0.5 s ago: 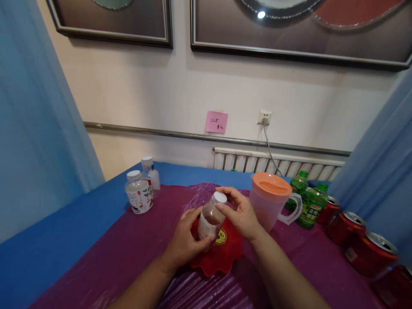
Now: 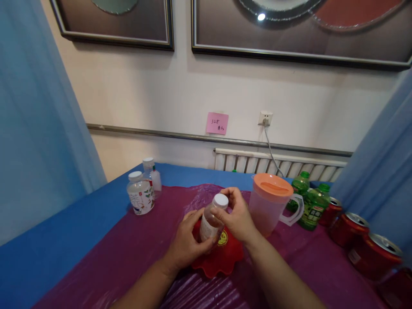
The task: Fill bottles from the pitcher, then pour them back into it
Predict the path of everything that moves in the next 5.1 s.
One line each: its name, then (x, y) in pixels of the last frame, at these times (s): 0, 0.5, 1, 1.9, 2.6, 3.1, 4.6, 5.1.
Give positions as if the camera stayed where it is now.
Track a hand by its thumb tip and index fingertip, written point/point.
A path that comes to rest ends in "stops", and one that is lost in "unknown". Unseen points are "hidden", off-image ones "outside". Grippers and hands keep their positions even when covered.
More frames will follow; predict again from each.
clear bottle with pink and white label: (212, 222) (213, 222) (213, 222) (209, 218) (209, 217) (266, 221) (333, 233) (333, 233)
white bottle cap: (221, 200) (221, 200) (222, 200) (223, 195) (213, 194) (287, 195) (347, 214) (347, 214)
clear bottle with yellow floral label: (140, 195) (140, 195) (140, 195) (140, 195) (140, 195) (140, 195) (140, 195) (134, 203)
white bottle cap: (135, 176) (135, 176) (135, 176) (135, 176) (135, 176) (135, 176) (135, 176) (174, 188)
left hand: (213, 236)/(211, 212) (214, 237)/(211, 211) (213, 235)/(210, 211) (213, 229)/(209, 206) (209, 227)/(202, 204) (205, 218)/(201, 199) unknown
right hand: (211, 207)/(221, 195) (218, 203)/(224, 189) (220, 201)/(223, 193) (222, 201)/(222, 186) (199, 220)/(213, 192) (264, 220)/(272, 201) (174, 232)/(164, 210) (128, 192)/(128, 182)

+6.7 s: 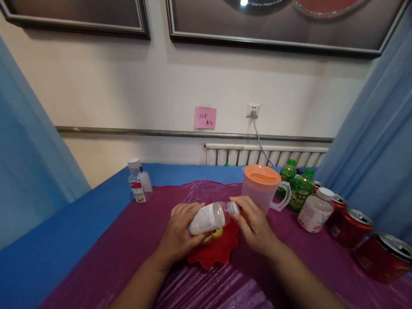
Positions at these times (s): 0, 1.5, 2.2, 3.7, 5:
clear bottle with yellow floral label: (211, 218) (209, 210) (203, 207) (212, 213) (212, 215)
white bottle cap: (234, 209) (253, 197) (258, 262) (256, 268) (256, 268)
clear pitcher with orange lid: (259, 188) (259, 188) (259, 188) (252, 188) (242, 181)
left hand: (205, 230)/(205, 207) (209, 225)/(203, 202) (209, 219)/(199, 201) (210, 233)/(204, 208) (210, 236)/(205, 210)
right hand: (235, 216)/(228, 202) (250, 199)/(245, 187) (256, 273)/(259, 266) (257, 152)/(274, 163) (230, 160)/(256, 158)

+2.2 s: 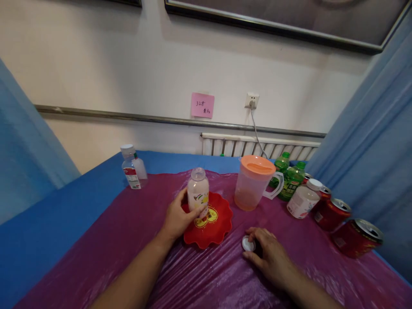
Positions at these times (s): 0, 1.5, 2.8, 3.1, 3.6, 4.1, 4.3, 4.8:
clear bottle with yellow floral label: (198, 195) (205, 201) stops
clear pitcher with orange lid: (253, 182) (247, 177) (239, 170) (239, 170) (239, 168) (239, 166) stops
left hand: (204, 206)/(194, 189) (205, 219)/(199, 196) (205, 222)/(200, 197) stops
right hand: (246, 253)/(249, 247) (255, 142)/(270, 153) (229, 148)/(253, 148) (227, 149)/(252, 148) (226, 148)/(252, 147) (226, 145)/(252, 143) (227, 143)/(253, 141) (229, 141)/(255, 140)

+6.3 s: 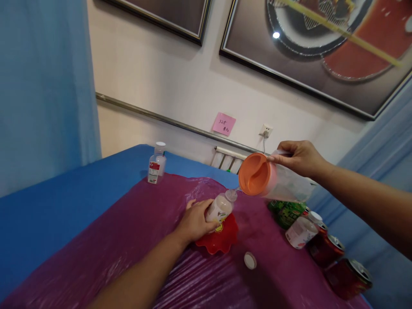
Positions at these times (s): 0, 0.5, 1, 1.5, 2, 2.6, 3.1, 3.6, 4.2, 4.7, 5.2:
clear bottle with yellow floral label: (220, 209) (220, 209) (220, 209) (221, 209) (221, 209) (221, 209) (221, 208) (217, 203) (217, 201) (218, 205) (221, 209)
white bottle cap: (250, 260) (250, 260) (250, 260) (250, 260) (250, 260) (250, 260) (250, 260) (250, 260) (252, 256) (252, 215) (236, 193)
clear pitcher with orange lid: (273, 179) (273, 180) (274, 180) (273, 180) (273, 181) (270, 183) (266, 190) (258, 196) (267, 191) stops
left hand: (218, 226)/(217, 203) (219, 226)/(217, 203) (218, 226)/(217, 204) (218, 226)/(218, 203) (218, 226)/(218, 205) (219, 227)/(219, 205) (218, 226)/(218, 202) (217, 216)/(214, 198) (219, 213)/(213, 193) (219, 217)/(215, 198) (220, 225)/(220, 203)
right hand: (267, 158)/(283, 162) (266, 159)/(283, 163) (268, 159)/(284, 162) (267, 159)/(284, 163) (266, 159)/(283, 163) (265, 162)/(282, 166) (272, 167)/(283, 175) (277, 186)/(275, 199) (257, 252)/(252, 239) (252, 220)/(249, 210) (238, 197)/(241, 192)

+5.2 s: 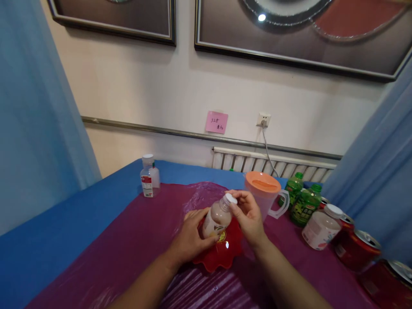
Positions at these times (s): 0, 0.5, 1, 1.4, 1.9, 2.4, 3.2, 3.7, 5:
right hand: (230, 205)/(233, 198) (231, 209)/(227, 198) (225, 213)/(226, 198) (232, 206)/(228, 194) (231, 208)/(224, 197) (226, 212)/(223, 199) (230, 210)/(222, 198) stops

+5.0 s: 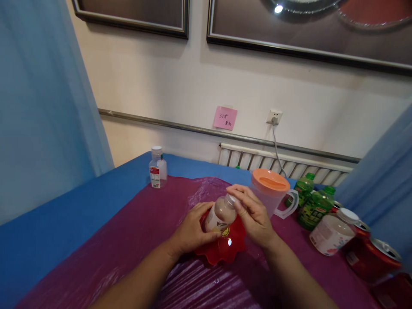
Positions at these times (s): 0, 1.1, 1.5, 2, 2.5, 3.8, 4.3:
clear bottle with yellow floral label: (221, 215) (221, 215) (221, 214) (221, 215) (222, 208) hidden (325, 270)
white bottle cap: (232, 199) (233, 199) (232, 197) (234, 199) (226, 191) hidden hidden
left hand: (222, 236)/(218, 205) (221, 235)/(219, 206) (220, 234)/(219, 205) (221, 236)/(219, 206) (219, 224)/(215, 200) (210, 210)/(211, 201) (207, 213)/(210, 206)
right hand: (236, 203)/(226, 192) (235, 206)/(240, 180) (238, 202)/(241, 182) (237, 200)/(240, 186) (210, 215)/(222, 191) unknown

